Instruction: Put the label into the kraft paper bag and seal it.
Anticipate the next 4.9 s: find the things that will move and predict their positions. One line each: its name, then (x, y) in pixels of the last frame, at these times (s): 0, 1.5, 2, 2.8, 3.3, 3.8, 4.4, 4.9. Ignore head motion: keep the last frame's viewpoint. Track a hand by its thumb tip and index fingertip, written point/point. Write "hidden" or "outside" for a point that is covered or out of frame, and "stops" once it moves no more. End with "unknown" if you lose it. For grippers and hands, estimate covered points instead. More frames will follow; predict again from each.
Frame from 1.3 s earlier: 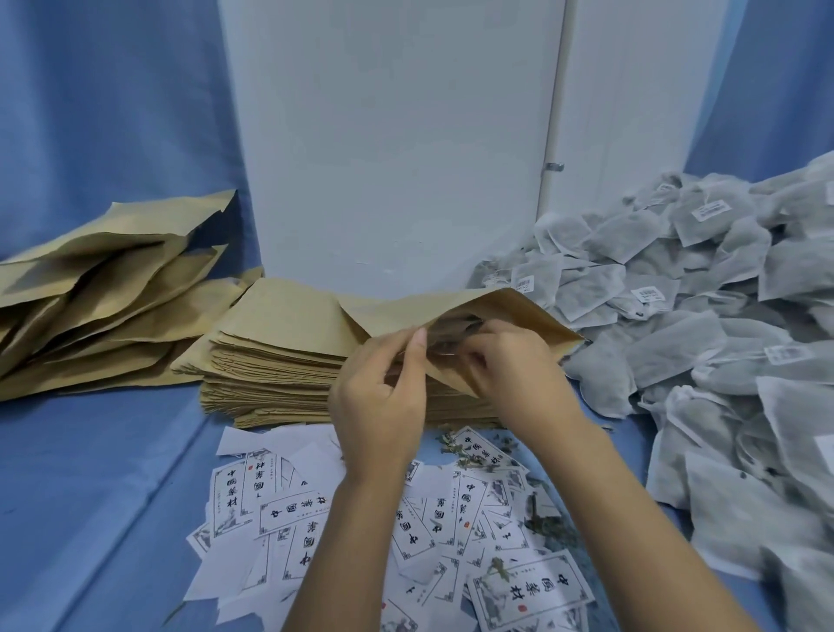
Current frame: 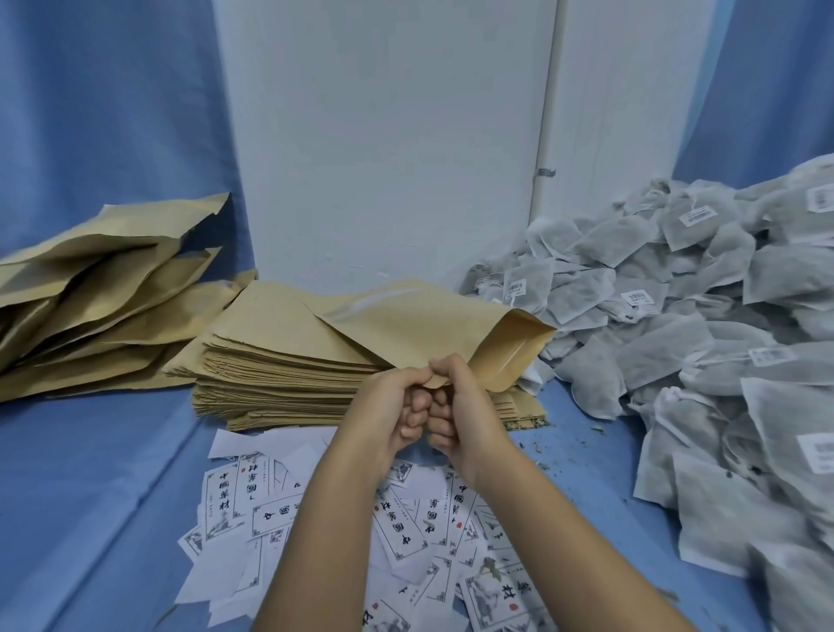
kraft paper bag: (430, 332) (435, 338) (434, 335) (424, 339) (406, 343) (382, 343) (343, 340) (331, 337)
left hand: (431, 373)/(436, 397) (423, 376)/(412, 394) (415, 370)/(413, 375) (422, 367)/(423, 376) (426, 371)/(429, 386) (417, 370)/(414, 384) (414, 375)/(410, 391) (408, 372)/(410, 398)
right hand: (424, 364)/(440, 398) (453, 368)/(468, 382) (454, 364)/(461, 383) (451, 369)/(460, 383) (434, 369)/(444, 389) (442, 373)/(461, 388) (432, 380)/(449, 395) (421, 373)/(428, 393)

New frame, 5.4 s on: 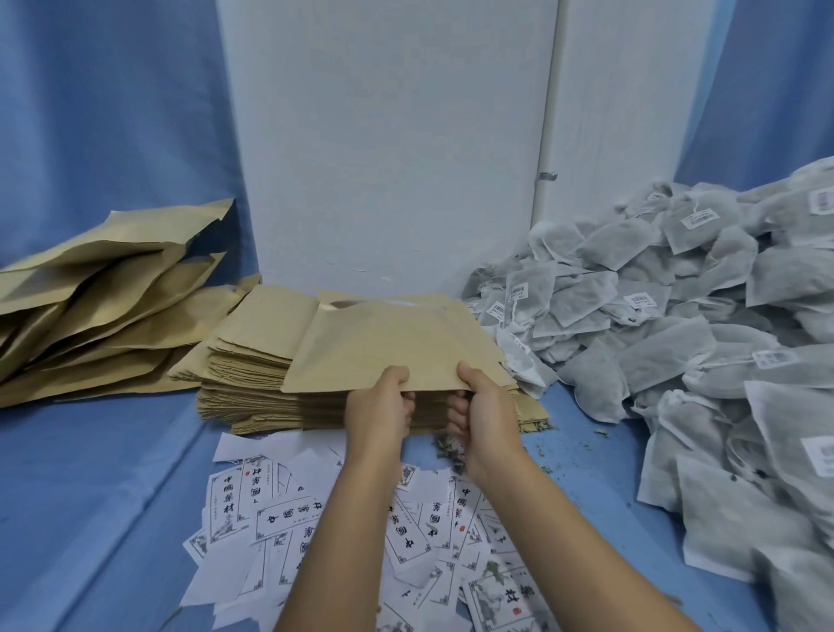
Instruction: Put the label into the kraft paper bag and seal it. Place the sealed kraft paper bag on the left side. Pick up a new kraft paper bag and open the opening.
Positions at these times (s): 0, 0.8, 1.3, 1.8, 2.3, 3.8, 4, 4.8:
kraft paper bag: (394, 345) (418, 342) (371, 344) (311, 283) (105, 196) (114, 211) stops
kraft paper bag: (462, 336) (462, 336) (462, 336) (462, 336) (462, 336) (413, 337) (385, 348) (370, 340)
left hand: (408, 369)/(413, 395) (338, 376)/(347, 387) (360, 359)/(354, 356) (320, 324)/(314, 306) (125, 225)/(137, 225) (324, 397)/(342, 388) (293, 339)/(319, 342) (406, 382)/(410, 362)
right hand: (454, 368)/(459, 389) (483, 372)/(491, 389) (433, 376)/(432, 397) (402, 346)/(401, 337) (191, 214)/(196, 220) (412, 366)/(393, 352) (448, 377)/(415, 366) (419, 406)/(431, 387)

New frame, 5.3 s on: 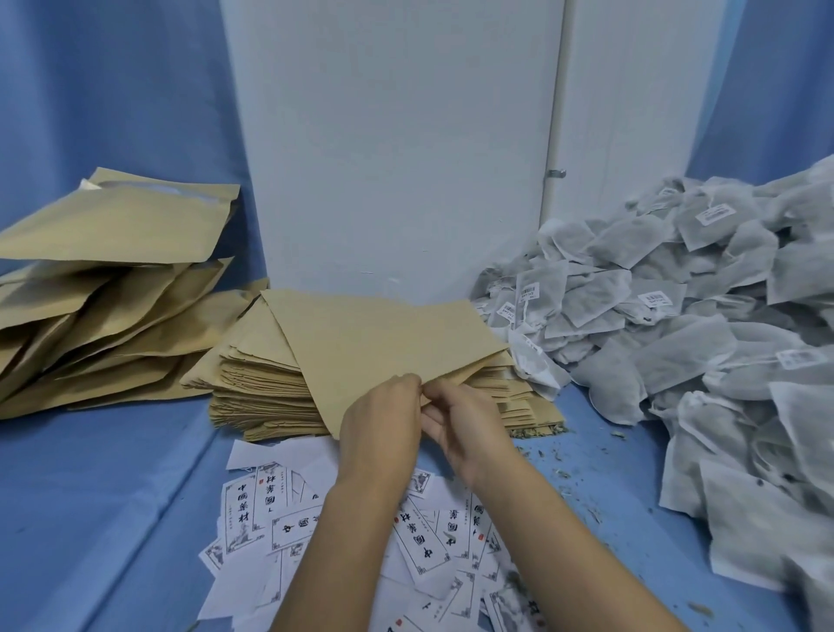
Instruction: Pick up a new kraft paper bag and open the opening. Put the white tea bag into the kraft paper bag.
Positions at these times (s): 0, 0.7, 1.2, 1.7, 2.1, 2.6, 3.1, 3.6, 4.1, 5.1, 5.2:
kraft paper bag: (380, 345) (420, 341) (457, 330) (388, 336) (396, 347) (390, 346) (406, 348) (406, 346) (390, 349) (413, 337) (418, 336)
left hand: (406, 385)/(413, 393) (377, 386)/(398, 338) (376, 372)/(381, 337) (389, 397)/(401, 386) (392, 410)/(403, 390) (364, 383)/(367, 363) (374, 388)/(387, 386) (372, 394)/(380, 363) (344, 384)/(282, 323) (393, 340)/(392, 308) (383, 339)/(387, 319)
right hand: (419, 395)/(431, 389) (460, 367)/(447, 367) (431, 378)/(429, 373) (470, 383)/(430, 322) (465, 385)/(422, 330) (470, 376)/(441, 323) (478, 372)/(447, 311) (470, 383)/(438, 319) (491, 381)/(473, 335) (482, 323)/(480, 304) (512, 319)/(504, 301)

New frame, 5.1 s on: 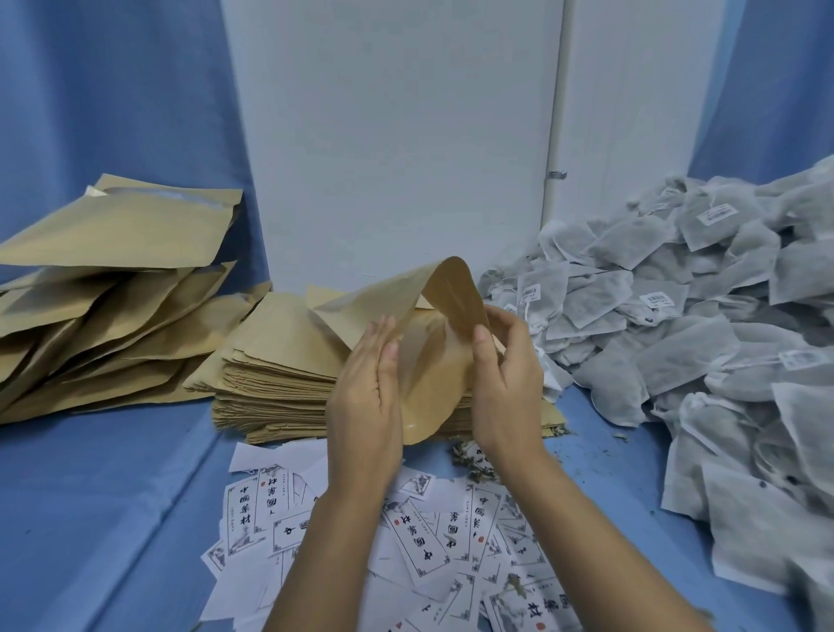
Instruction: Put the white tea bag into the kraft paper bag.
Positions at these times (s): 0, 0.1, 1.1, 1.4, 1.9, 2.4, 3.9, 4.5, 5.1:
kraft paper bag: (414, 339) (420, 337) (456, 300) (462, 304) (463, 308) (431, 288) (452, 307) (455, 315) (455, 296)
white tea bag: (553, 371) (553, 371) (548, 346) (539, 347) (539, 345) (532, 298) hidden hidden (450, 289)
left hand: (392, 343)/(392, 311) (382, 342)/(387, 322) (390, 299)/(417, 326) (397, 300)/(424, 328) (399, 304)/(424, 324) (365, 293)/(379, 307) (424, 327)/(417, 312) (418, 319)/(429, 320) (399, 297)/(409, 303)
right hand: (481, 326)/(479, 307) (511, 322)/(504, 303) (556, 362)/(570, 361) (553, 363)/(554, 343) (531, 370)/(531, 359) (555, 304)/(571, 273) (432, 324)/(424, 336) (432, 319)/(430, 343) (553, 323)/(546, 316)

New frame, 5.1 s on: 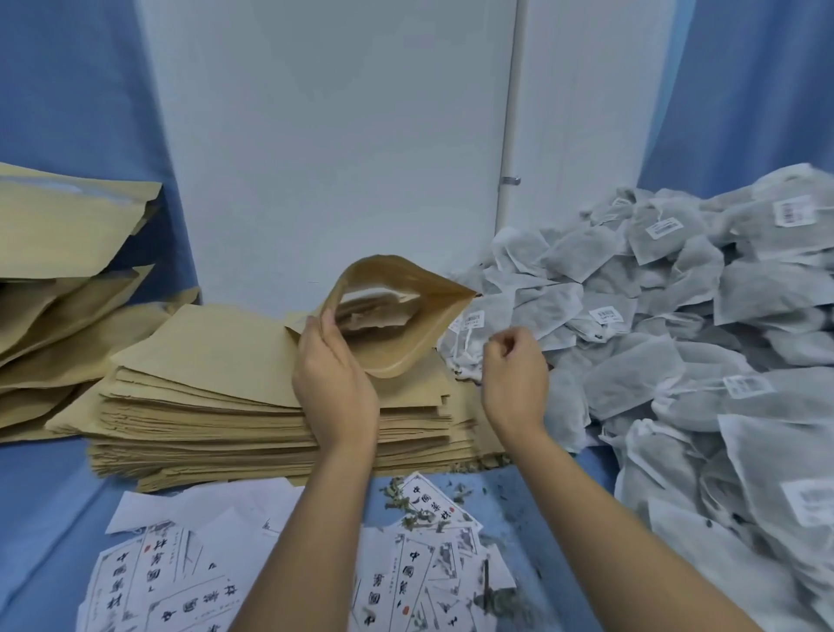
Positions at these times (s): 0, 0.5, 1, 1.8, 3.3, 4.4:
kraft paper bag: (388, 315) (397, 291) (396, 286) (357, 338) (326, 349) (352, 352)
white tea bag: (467, 349) (459, 334) (460, 320) (455, 378) (362, 375) (314, 389)
left hand: (320, 318)/(337, 322) (329, 290)/(350, 303) (321, 288)/(348, 297) (240, 350)/(285, 337) (282, 352)/(297, 337) (304, 354)/(332, 344)
right hand: (499, 343)/(491, 335) (475, 356)/(457, 320) (483, 341)/(479, 317) (444, 347)/(464, 353) (411, 361)/(412, 329) (378, 333)/(388, 369)

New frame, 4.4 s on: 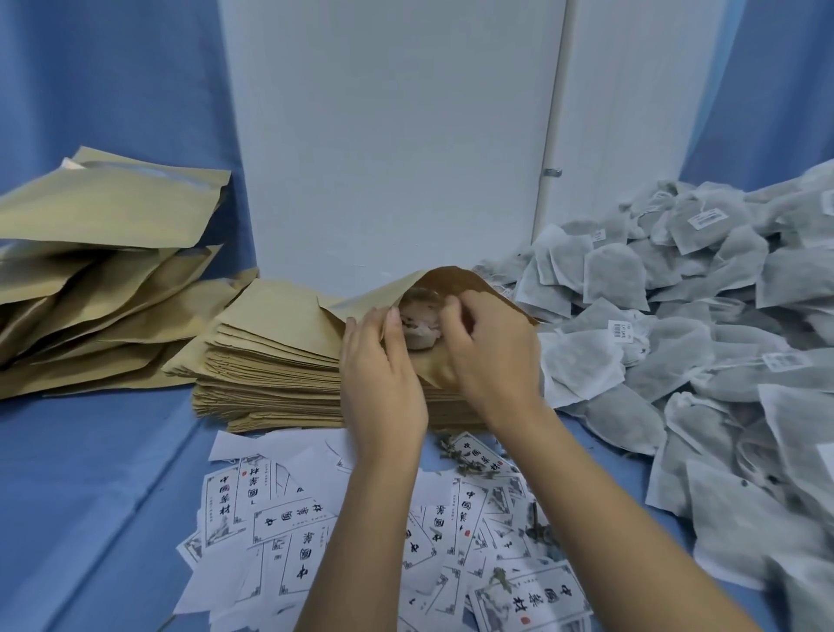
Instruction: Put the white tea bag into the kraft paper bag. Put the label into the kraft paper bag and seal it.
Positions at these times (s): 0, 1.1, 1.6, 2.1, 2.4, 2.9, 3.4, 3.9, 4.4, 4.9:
kraft paper bag: (424, 313) (438, 325) (438, 314) (443, 316) (445, 318) (452, 329) (446, 331) (438, 332) (452, 334) (459, 331)
white tea bag: (421, 323) (444, 336) (444, 336) (444, 336) (444, 336) (444, 336) (444, 336) (444, 336) hidden hidden
white tea bag with barcode: hidden (563, 331) (468, 378) (461, 347) (457, 331) (451, 305) (451, 305) hidden hidden hidden
white printed paper label: hidden hidden hidden hidden hidden (433, 483) (430, 460) (466, 312) (444, 359) (438, 351)
left hand: (387, 310)/(404, 307) (378, 312)/(401, 322) (382, 315)/(407, 331) (396, 312)/(415, 318) (403, 308)/(416, 323) (400, 319)/(398, 318) (388, 318)/(391, 323) (391, 319)/(395, 324) (414, 329)/(417, 336) (400, 324)/(410, 337)
right hand: (447, 297)/(455, 329) (577, 345)/(577, 327) (488, 350)/(450, 349) (440, 301)/(443, 303) (440, 301)/(446, 306) (422, 471)/(428, 470) (440, 483)/(425, 425) (495, 306)/(479, 296) (464, 351)/(442, 348) (451, 358)/(437, 357)

